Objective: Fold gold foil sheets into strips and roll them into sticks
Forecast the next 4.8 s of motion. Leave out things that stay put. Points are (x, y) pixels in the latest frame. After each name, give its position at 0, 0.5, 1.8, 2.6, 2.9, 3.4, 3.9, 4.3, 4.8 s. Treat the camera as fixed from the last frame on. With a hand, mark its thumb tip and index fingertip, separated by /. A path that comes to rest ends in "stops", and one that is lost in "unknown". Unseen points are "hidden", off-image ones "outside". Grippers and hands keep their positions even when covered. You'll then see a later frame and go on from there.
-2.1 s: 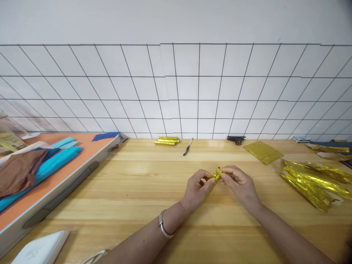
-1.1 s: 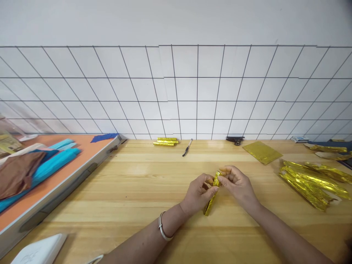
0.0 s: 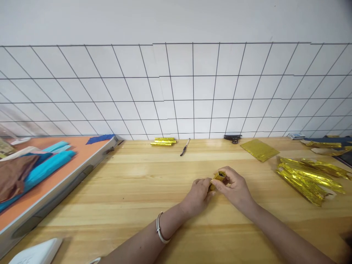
rolled gold foil stick: (215, 181) (213, 180) (210, 175) (215, 175) (211, 177) (208, 176) (214, 169) (212, 172) (210, 174)
left hand: (214, 192)/(215, 189) (210, 188)/(213, 184) (198, 179)/(203, 176) (208, 184)/(208, 179) (200, 181)/(203, 176) (194, 187)/(196, 175) (199, 179)/(198, 169) (203, 177)/(203, 169) (199, 175)/(205, 172)
right hand: (215, 180)/(218, 178) (214, 184)/(214, 177) (224, 175)/(225, 179) (222, 177)/(220, 170) (221, 180)/(219, 167) (221, 178)/(217, 171) (225, 171)/(224, 166) (222, 175)/(220, 169) (220, 178)/(216, 170)

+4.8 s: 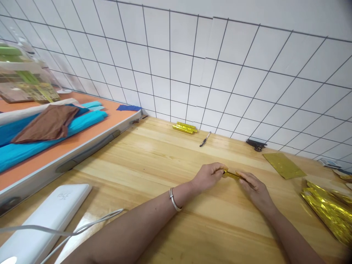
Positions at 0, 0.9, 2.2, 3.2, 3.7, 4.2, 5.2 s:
left hand: (222, 172)/(228, 171) (215, 175)/(218, 178) (217, 177)/(222, 174) (219, 178)/(222, 177) (218, 174)/(221, 171) (217, 174)/(220, 172) (221, 176)/(225, 168)

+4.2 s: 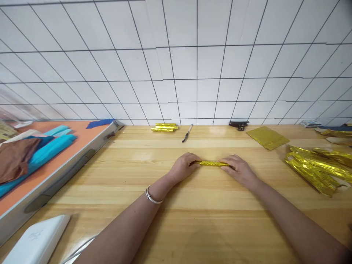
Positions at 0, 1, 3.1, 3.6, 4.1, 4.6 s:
gold foil sheet with paper backing: (268, 137) (268, 137) (268, 137) (265, 140) (224, 153) (224, 150)
left hand: (199, 164)/(202, 161) (204, 165)/(206, 156) (241, 144)/(244, 139) (264, 155)/(261, 150) (213, 165)/(210, 159) (212, 165)/(213, 164)

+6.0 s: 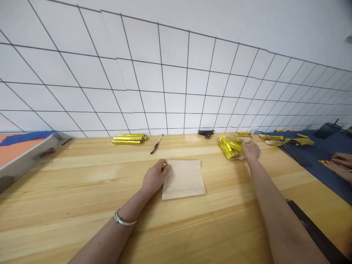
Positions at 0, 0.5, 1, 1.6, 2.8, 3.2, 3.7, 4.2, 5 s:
gold foil sheet with paper backing: (184, 179) (183, 179) (181, 172) (178, 171) (182, 180) (181, 179) (182, 180) (180, 178) (179, 178)
left hand: (168, 167)/(167, 166) (169, 166)/(168, 164) (164, 162)/(163, 160) (158, 169)/(165, 157) (165, 180)/(162, 183) (165, 174)/(161, 176) (177, 183)/(178, 172) (183, 200)/(185, 179) (169, 175)/(165, 176)
right hand: (245, 143)/(251, 142) (234, 148)/(241, 140) (201, 165)/(202, 149) (197, 179)/(187, 171) (194, 176)/(198, 178) (194, 175)/(197, 175) (195, 174)/(198, 173) (179, 194)/(177, 175) (181, 189)/(179, 173)

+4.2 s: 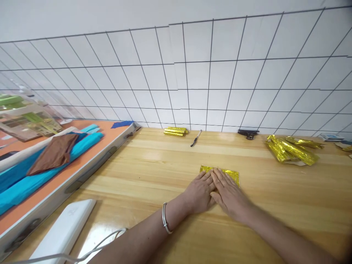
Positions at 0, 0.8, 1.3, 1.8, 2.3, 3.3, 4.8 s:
gold foil sheet with paper backing: (219, 176) (218, 176) (222, 169) (219, 170) (218, 172) (210, 164) (209, 165)
left hand: (219, 198)/(222, 179) (207, 170)/(203, 170) (208, 164)/(203, 157) (202, 160)/(200, 165) (199, 159)/(199, 165) (200, 162)/(201, 159) (210, 185)/(211, 169)
right hand: (216, 191)/(215, 172) (218, 187)/(217, 171) (239, 172)/(236, 169) (236, 174)/(232, 172) (237, 173)/(235, 177) (223, 160)/(226, 161) (212, 187)/(211, 170)

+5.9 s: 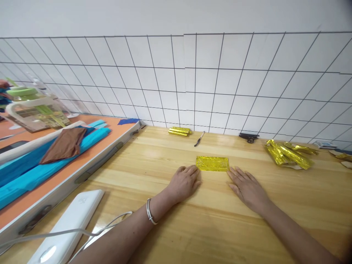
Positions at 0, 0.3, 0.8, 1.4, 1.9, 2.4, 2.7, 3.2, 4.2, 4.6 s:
left hand: (201, 182)/(202, 172) (200, 181)/(201, 172) (213, 172)/(213, 158) (204, 169)/(203, 159) (217, 173)/(216, 160) (210, 172)/(209, 159) (209, 172)/(208, 158) (205, 165)/(206, 159) (204, 168)/(205, 158) (205, 167)/(204, 157)
right hand: (231, 185)/(228, 172) (228, 184)/(228, 172) (203, 161)/(206, 154) unknown

